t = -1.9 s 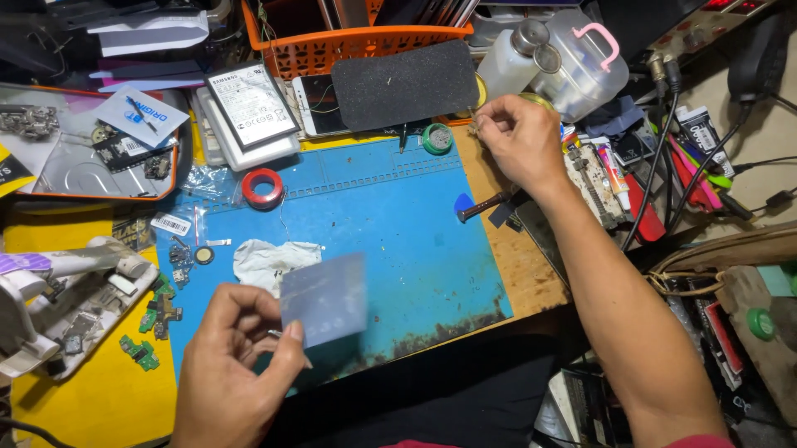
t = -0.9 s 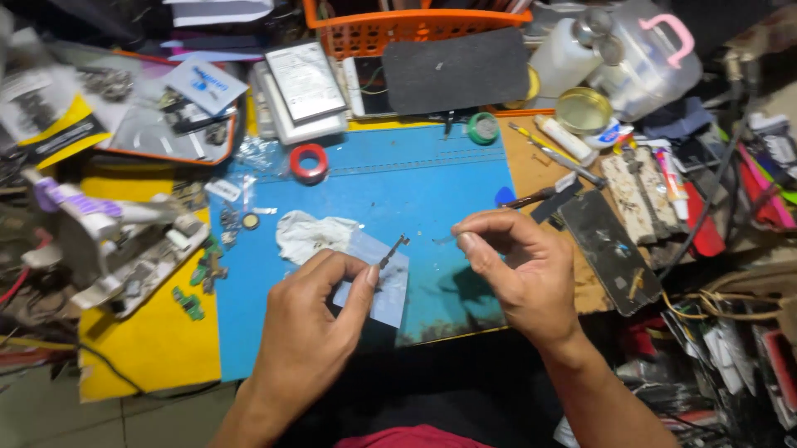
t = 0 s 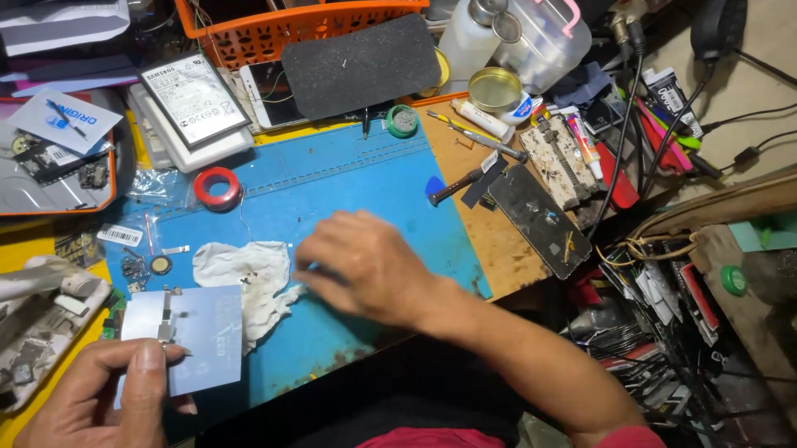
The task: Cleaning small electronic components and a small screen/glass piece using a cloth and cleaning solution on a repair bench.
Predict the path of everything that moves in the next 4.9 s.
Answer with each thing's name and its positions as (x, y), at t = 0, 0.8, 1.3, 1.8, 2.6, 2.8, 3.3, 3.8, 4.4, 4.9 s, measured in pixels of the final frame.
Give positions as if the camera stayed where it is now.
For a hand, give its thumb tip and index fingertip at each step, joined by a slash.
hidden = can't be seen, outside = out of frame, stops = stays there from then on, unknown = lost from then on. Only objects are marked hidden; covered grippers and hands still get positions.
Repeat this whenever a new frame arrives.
translucent square plastic sheet: (187, 342) (151, 383) (179, 373) (179, 389) (302, 322) (341, 295) (367, 176) (370, 184) (332, 204) (348, 226)
small thin metal phone part: (167, 317) (133, 359) (163, 349) (188, 354) (473, 159) hidden hidden hidden (465, 166) (465, 166)
dark brown precision screwdriver: (458, 185) (461, 171) (446, 156) (442, 162) stops
left hand: (153, 340)/(173, 350) (113, 383)/(139, 392) (154, 379)/(169, 379) (157, 392)/(176, 407) (288, 332)/(271, 273) (319, 300)/(311, 267) (291, 258)/(287, 243) (219, 294)/(182, 253) (336, 316)/(319, 279) (339, 319)/(326, 285)
right hand: (300, 268)/(311, 259) (489, 139)/(495, 140) (474, 132)/(481, 138) (241, 297)/(234, 281) (476, 159)/(470, 148) (438, 198)/(430, 172) (374, 176)/(373, 161) (378, 184)/(386, 192) (350, 196)/(347, 191) (361, 215)/(354, 210)

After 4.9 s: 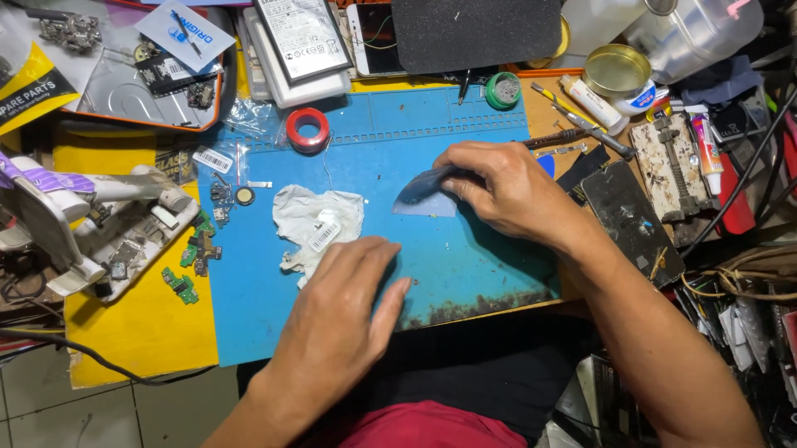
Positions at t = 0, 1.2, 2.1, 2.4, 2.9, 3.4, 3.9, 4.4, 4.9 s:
translucent square plastic sheet: (427, 193) (511, 230) (449, 228) (449, 225) (366, 210) (385, 185) (423, 157) (418, 147) (393, 174)
crumpled white tissue: (316, 225) (316, 225) (316, 225) (316, 225) (316, 225) (315, 234) (299, 251) (291, 266) (291, 266)
small clear wrapper with barcode label: (324, 234) (324, 234) (324, 234) (324, 234) (324, 234) (319, 239) (295, 264) (291, 270) (291, 270)
left hand: (407, 285)/(399, 248) (423, 293)/(410, 289) (426, 300)/(424, 285) (430, 302)/(425, 298) (340, 294)/(306, 263) (319, 284)/(314, 262) (270, 299)/(269, 285) (404, 342)/(399, 317) (431, 330)/(412, 307)
right hand: (443, 183)/(436, 177) (514, 238)/(523, 206) (451, 233)/(461, 201) (450, 233)/(453, 210) (379, 218)/(380, 195) (411, 192)/(397, 172) (437, 153)/(445, 151) (430, 141)/(448, 138) (401, 164)/(413, 153)

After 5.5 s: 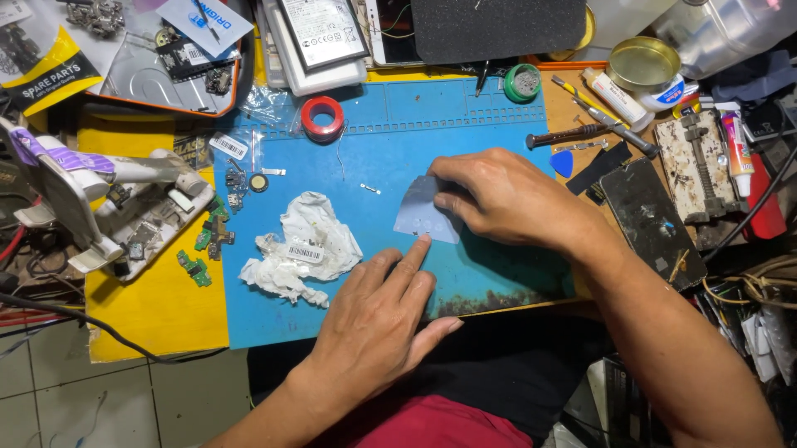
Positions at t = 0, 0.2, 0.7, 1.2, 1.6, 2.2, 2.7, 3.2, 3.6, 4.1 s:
translucent square plastic sheet: (426, 210) (434, 213) (410, 206) (422, 181) (437, 222) (439, 255) (354, 207) (589, 217) (552, 253) (494, 270)
left hand: (460, 322)/(418, 294) (463, 323)/(419, 292) (327, 308)/(313, 290) (406, 361)/(402, 334) (433, 354)/(421, 321) (440, 345)/(420, 314) (376, 313)/(381, 302) (417, 347)/(409, 330) (430, 335)/(420, 324) (409, 344)/(406, 320)
right hand: (439, 200)/(452, 195) (444, 207)/(467, 206) (413, 200)/(436, 206) (434, 175)/(443, 167) (446, 215)/(458, 211) (451, 248)/(468, 248) (375, 207)/(371, 192) (601, 209)/(592, 197) (574, 244)/(577, 243) (509, 260)/(513, 251)

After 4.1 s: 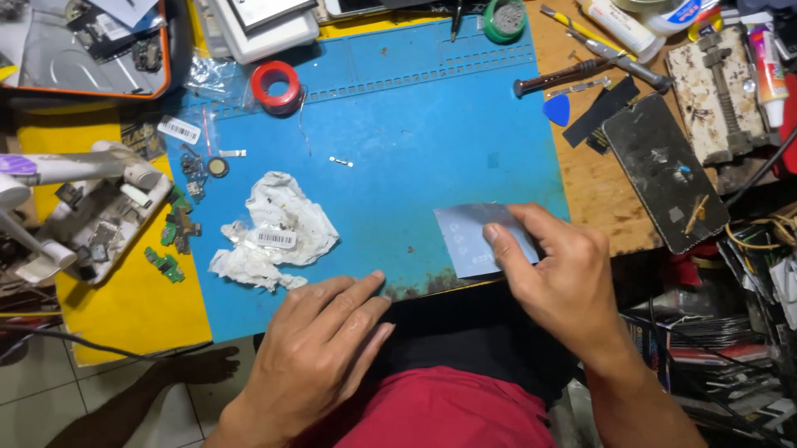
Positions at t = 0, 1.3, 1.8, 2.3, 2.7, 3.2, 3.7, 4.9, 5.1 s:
translucent square plastic sheet: (479, 239) (459, 214) (462, 217) (449, 228) (450, 230) (453, 232) (453, 232) (429, 239) (425, 246)
left hand: (391, 326)/(386, 301) (411, 308)/(402, 264) (414, 314)/(410, 259) (414, 312)/(410, 257) (418, 307)/(410, 254) (419, 308)/(410, 254) (419, 310)/(407, 254) (426, 333)/(419, 274) (431, 337)/(423, 277)
right hand: (494, 227)/(500, 216) (465, 216)/(471, 198) (465, 219)/(471, 199) (452, 231)/(455, 205) (452, 233)/(454, 210) (454, 233)/(458, 212) (454, 233)/(458, 210) (447, 229)/(435, 220) (443, 235)/(432, 226)

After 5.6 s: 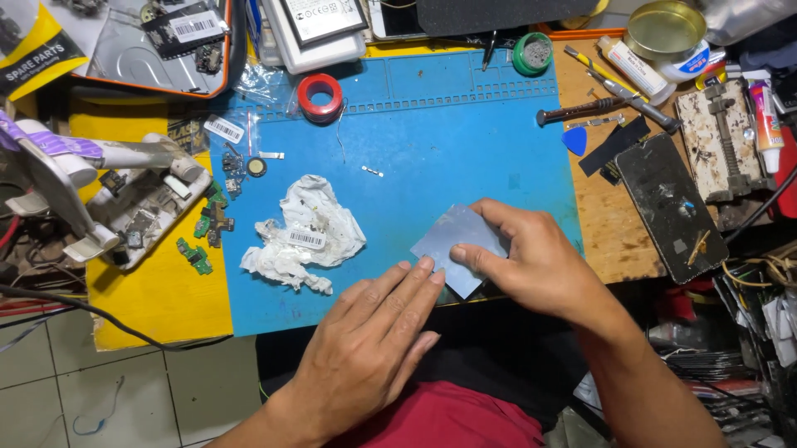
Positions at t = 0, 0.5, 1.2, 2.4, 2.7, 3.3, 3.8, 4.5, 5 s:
translucent square plastic sheet: (456, 249) (444, 251) (428, 255) (532, 120) (506, 142) stops
crumpled white tissue: (306, 233) (306, 233) (306, 233) (306, 233) (306, 233) (313, 248) (302, 250) (327, 245) (329, 246)
left hand: (431, 330)/(439, 278) (309, 290)/(292, 308) (414, 332)/(411, 314) (296, 309)/(263, 223) (262, 299)/(254, 220) (296, 263)/(288, 236) (307, 264)/(315, 223) (317, 252)/(323, 248) (335, 266)/(325, 244)
right hand: (455, 249)/(465, 242) (353, 205)/(336, 203) (431, 250)/(424, 240) (531, 124)/(537, 97) (502, 150)/(525, 89) (305, 236)/(314, 231) (330, 257)/(317, 254) (336, 259)/(336, 251) (355, 261)/(339, 250)

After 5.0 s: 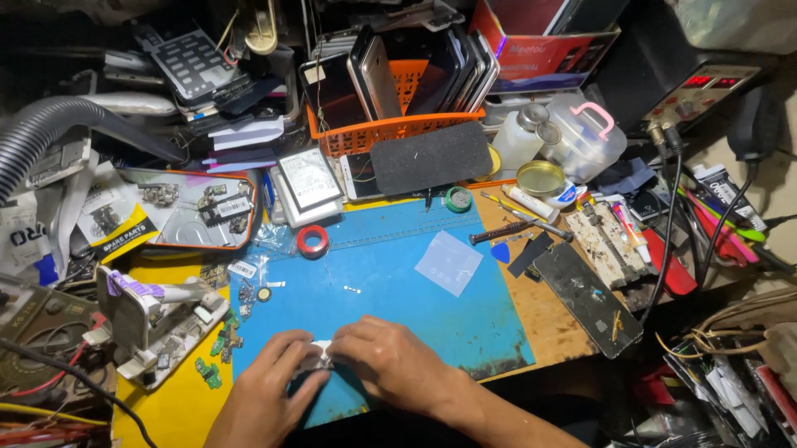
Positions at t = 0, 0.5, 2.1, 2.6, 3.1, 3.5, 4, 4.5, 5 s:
translucent square plastic sheet: (448, 263) (448, 263) (448, 263) (448, 263) (448, 263) (454, 265) (457, 269) (410, 232) (313, 339)
crumpled white tissue: (320, 356) (335, 344) hidden hidden hidden hidden hidden hidden hidden
dark blue-grey cleaning cloth: (625, 175) (625, 175) (625, 175) (625, 175) (638, 212) (416, 354) (480, 280) (448, 302) (385, 252)
left hand: (325, 372)/(316, 353) (324, 358)/(334, 337) unknown
right hand: (340, 361)/(327, 353) (352, 348)/(344, 337) (478, 405)/(471, 396) (630, 205)/(631, 176) (654, 217)/(657, 205) (422, 338)/(414, 335) (479, 300)/(480, 287) (450, 329)/(438, 316) (397, 255)/(384, 248)

